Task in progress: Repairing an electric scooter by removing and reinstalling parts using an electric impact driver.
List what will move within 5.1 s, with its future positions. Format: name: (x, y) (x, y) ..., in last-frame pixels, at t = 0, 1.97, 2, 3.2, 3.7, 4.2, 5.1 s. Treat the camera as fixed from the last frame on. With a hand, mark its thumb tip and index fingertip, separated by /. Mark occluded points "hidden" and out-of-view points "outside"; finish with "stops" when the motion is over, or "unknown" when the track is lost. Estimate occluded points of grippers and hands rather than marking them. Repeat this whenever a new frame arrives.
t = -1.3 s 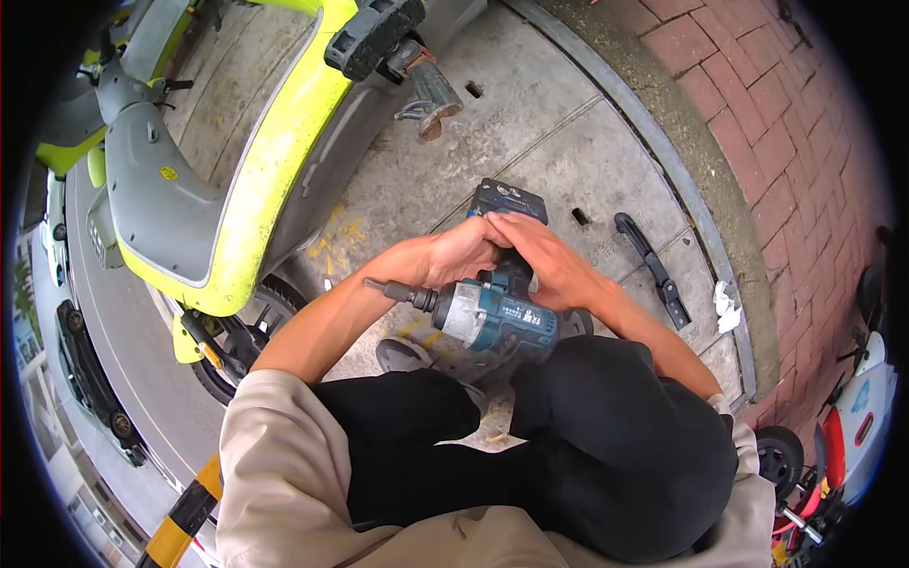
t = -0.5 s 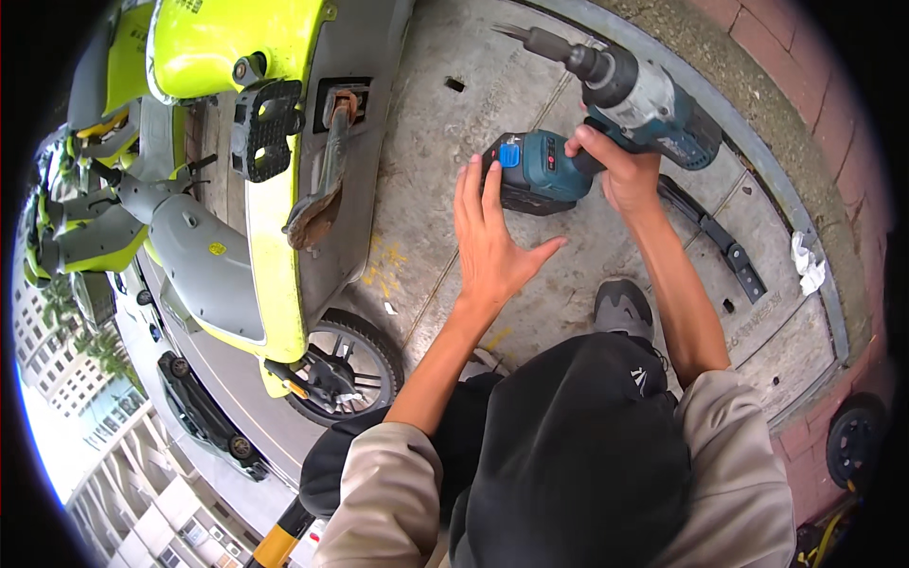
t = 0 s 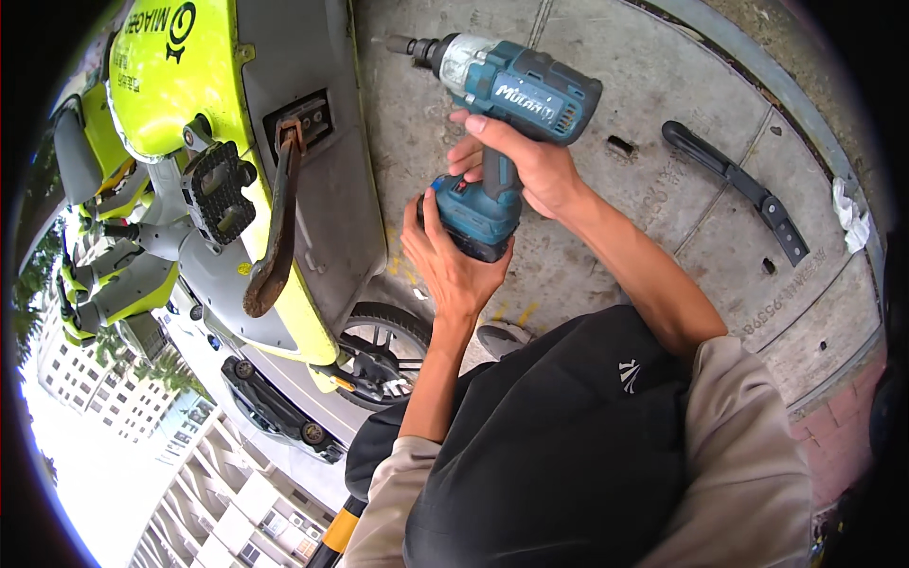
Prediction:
teal cordless impact driver: (500, 135) (432, 168) (432, 168) (506, 203) (439, 160) (427, 180) (437, 179)
small silver bolt: (318, 116) (324, 117) (322, 118) (432, 198) stops
left hand: (505, 236)/(430, 189) (468, 270)/(387, 241) (469, 269)/(387, 241) (515, 304)/(446, 268) (466, 264)/(394, 239) (436, 313)/(356, 260) (456, 307)/(374, 262)
right hand: (472, 122)/(455, 117) (396, 169)/(410, 181) (398, 169)/(411, 181) (481, 200)/(470, 197) (414, 162)/(400, 165) (398, 167)/(390, 170) (409, 162)/(398, 166)

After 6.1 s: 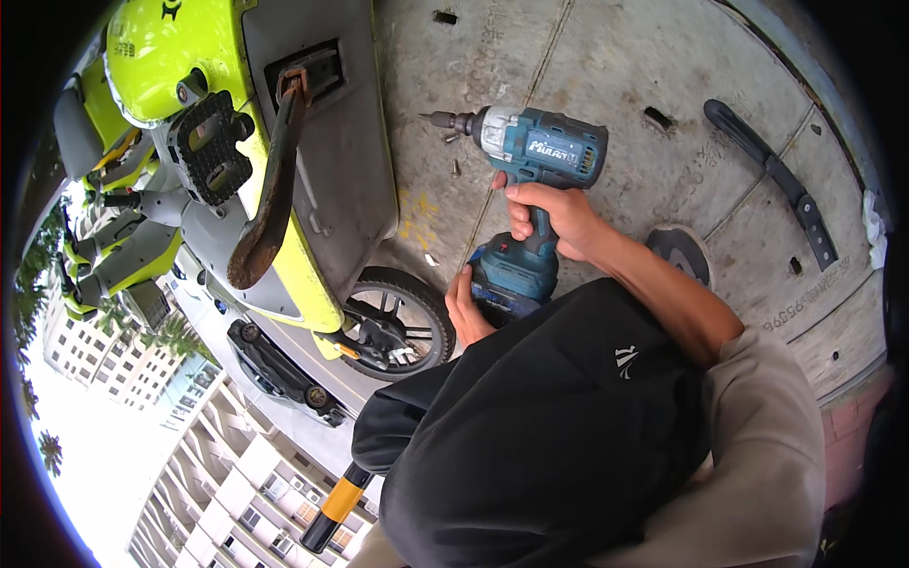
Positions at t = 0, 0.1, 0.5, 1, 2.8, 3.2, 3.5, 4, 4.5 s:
teal cordless impact driver: (537, 192) (501, 177) (434, 136) (432, 127) (546, 167) (580, 201) (625, 210) hidden hidden
rusty kickstand: (280, 173) (280, 173) (280, 173) (280, 173) (280, 205) (286, 320) (411, 219) outside outside
black kickstand: (775, 169) (775, 169) (775, 169) (775, 169) (775, 169) (775, 169) (775, 169) (775, 169) (748, 185)
small silver bolt: hidden hidden (303, 87) (299, 86) (381, 113) (509, 149) stops
left hand: (522, 296)/(462, 266) (513, 288)/(436, 261) (472, 256)/(382, 227) (484, 234)/(395, 204) (203, 299)/(282, 258) (290, 331)/(321, 321) (488, 234)/(457, 255) (704, 32)/(708, 1) (726, 166)/(740, 157)
right hand: (509, 189)/(496, 186) (476, 182)/(461, 179) (411, 143)/(397, 144) (403, 138)/(395, 135) (501, 179)/(488, 173) (560, 191)/(554, 185) (631, 143)/(627, 144) unknown

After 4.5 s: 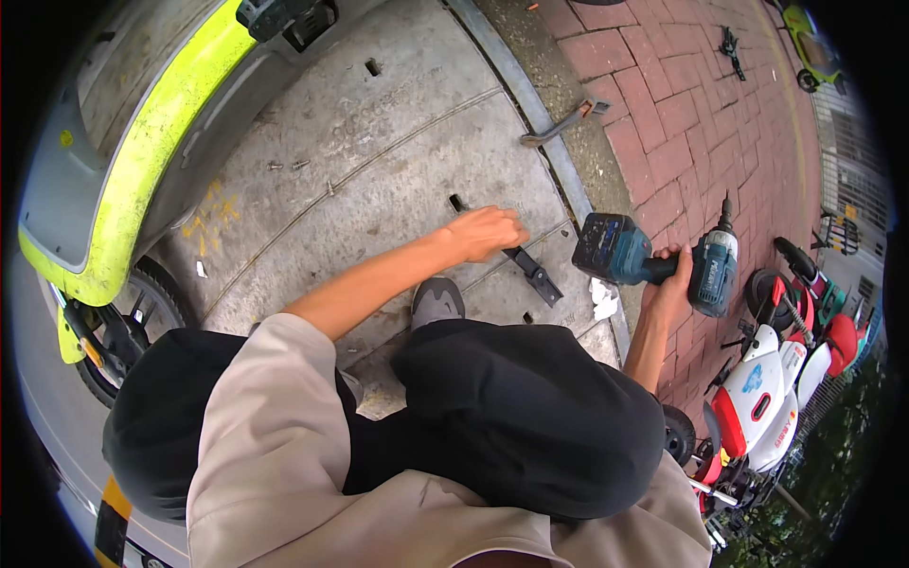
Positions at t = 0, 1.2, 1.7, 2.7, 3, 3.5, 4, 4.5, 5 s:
teal cordless impact driver: (668, 266) (610, 248) stops
black kickstand: (514, 253) (370, 242) (249, 236) (327, 181) (326, 185) (321, 189) (307, 201) (279, 218) (256, 229)
small silver bolt: (331, 187) (331, 187) (333, 188) (366, 200) (360, 197) (350, 197) (345, 208) (351, 201) hidden
left hand: (497, 243)/(510, 239) (421, 220)/(389, 235) (210, 203)/(234, 236) (287, 146)/(314, 162) (290, 155)/(313, 172) (291, 160)/(303, 181) (281, 178)/(299, 198) (247, 192)/(267, 210) (230, 203)/(250, 220)
right hand: (687, 249)/(678, 250) (511, 259)/(527, 241) (339, 197)/(332, 184) (372, 201)/(371, 198) (365, 199)/(367, 196) (352, 195)/(354, 194) (347, 208)/(348, 205) (352, 207)/(353, 198) (293, 167)/(304, 159)

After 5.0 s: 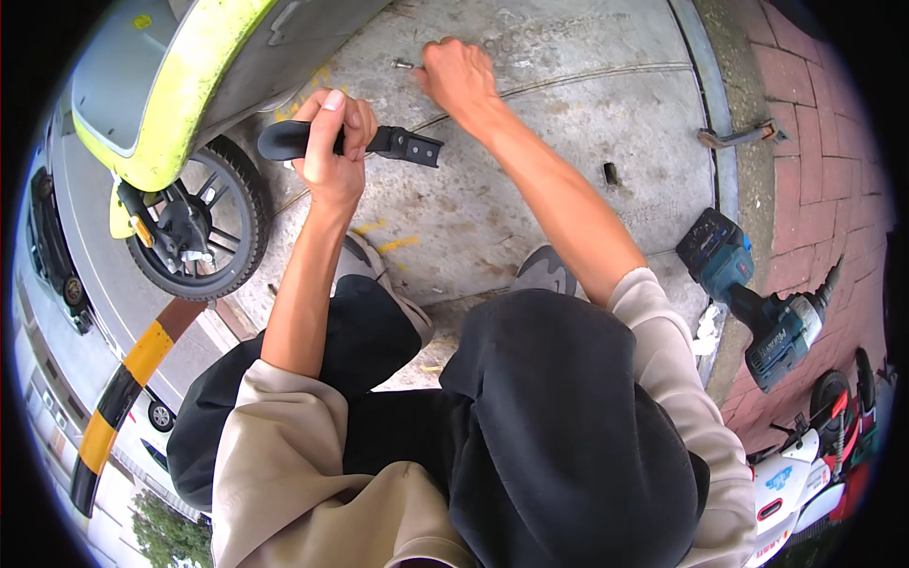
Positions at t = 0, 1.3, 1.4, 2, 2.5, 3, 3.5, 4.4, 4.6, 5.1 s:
teal cordless impact driver: (753, 305) (753, 305) (753, 305) (759, 308) (738, 300) (679, 273) (666, 229) (553, 61) (556, 62) (584, 59)
black kickstand: (349, 139) (437, 114) (454, 110) (527, 78) (497, 60) (525, 66) (613, 92) outside outside outside
small silver bolt: (430, 65) (503, 122) (508, 117) (546, 115) (598, 115) (579, 93) (614, 74) hidden hidden hidden
left hand: (322, 99)/(347, 124) (305, 67)/(371, 103) (326, 60)/(387, 97) (577, 66)/(566, 76) outside/(448, 51) unknown
right hand: (420, 72)/(435, 66) (510, 123)/(517, 116) (519, 121)/(532, 115) (741, 290)/(764, 291) (713, 273)/(706, 274) (638, 256)/(637, 248) (621, 228)/(622, 228) (506, 58)/(489, 59) (502, 61)/(488, 65) (497, 64)/(500, 72)

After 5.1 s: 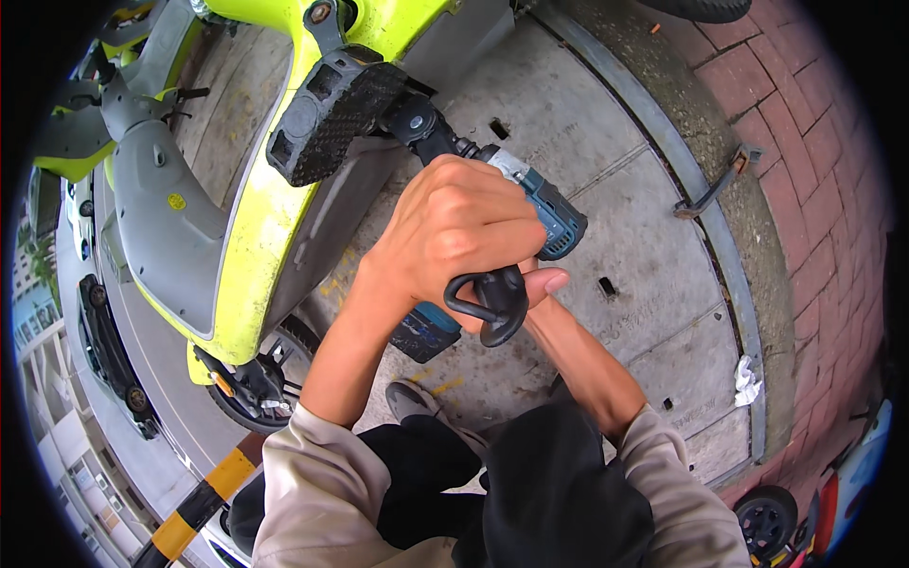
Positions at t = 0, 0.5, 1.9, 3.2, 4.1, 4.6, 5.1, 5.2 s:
teal cordless impact driver: (537, 220) (514, 210) (573, 394) (620, 231) (583, 222) (580, 223) (585, 232) (642, 260)
black kickstand: (462, 206) (449, 204) (409, 219) stops
small silver bolt: hidden hidden (419, 220) (416, 119) stops
left hand: (544, 269)/(488, 250) (535, 265)/(482, 253) (426, 242)/(424, 227) (396, 123)/(418, 117) (470, 305)/(449, 246) (462, 308)/(443, 251) (457, 311)/(434, 252) (441, 291)/(411, 245)
right hand: (475, 244)/(479, 252) (474, 236)/(473, 246) (555, 350)/(543, 324) (486, 234)/(465, 219) (477, 225)/(464, 216) (472, 221)/(457, 214) (476, 224)/(456, 212) (501, 242)/(477, 225)

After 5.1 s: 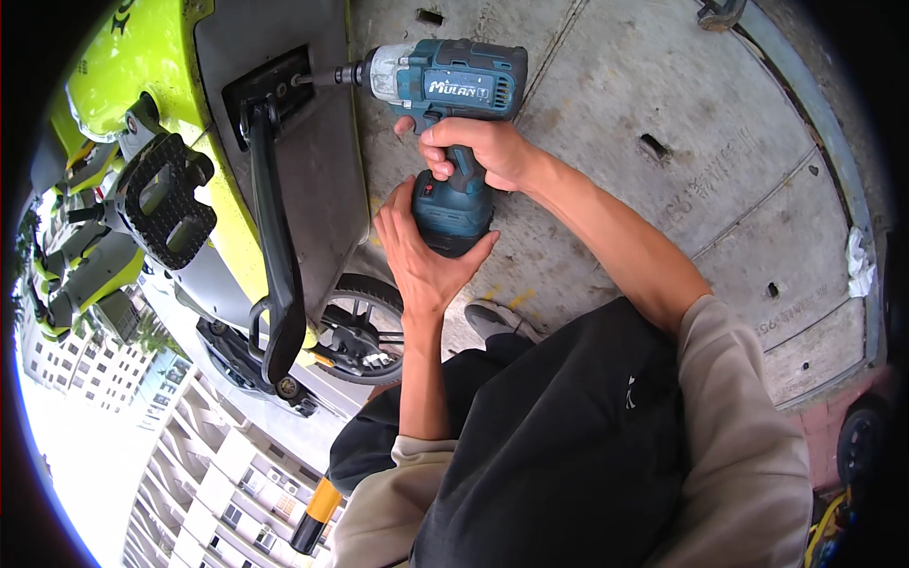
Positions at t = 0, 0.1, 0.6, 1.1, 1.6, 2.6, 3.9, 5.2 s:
teal cordless impact driver: (452, 121) (489, 134) (677, 241) (617, 251) (605, 234) (456, 138) (449, 138) (435, 122)
small silver bolt: hidden hidden (481, 174) (447, 156) (430, 162) (286, 95) (300, 84) (289, 88)
left hand: (476, 229)/(414, 182) (433, 223)/(388, 186) (500, 177)/(485, 183) (436, 169)/(444, 154) (431, 173)/(432, 147) (268, 117)/(277, 91) (268, 117)/(285, 95) (493, 221)/(428, 182)
right hand: (429, 138)/(407, 135) (469, 144)/(440, 135) (681, 238)/(656, 211) (602, 267)/(577, 244) (586, 264)/(558, 245) (430, 165)/(406, 159) (429, 167)/(403, 155) (424, 157)/(404, 149)

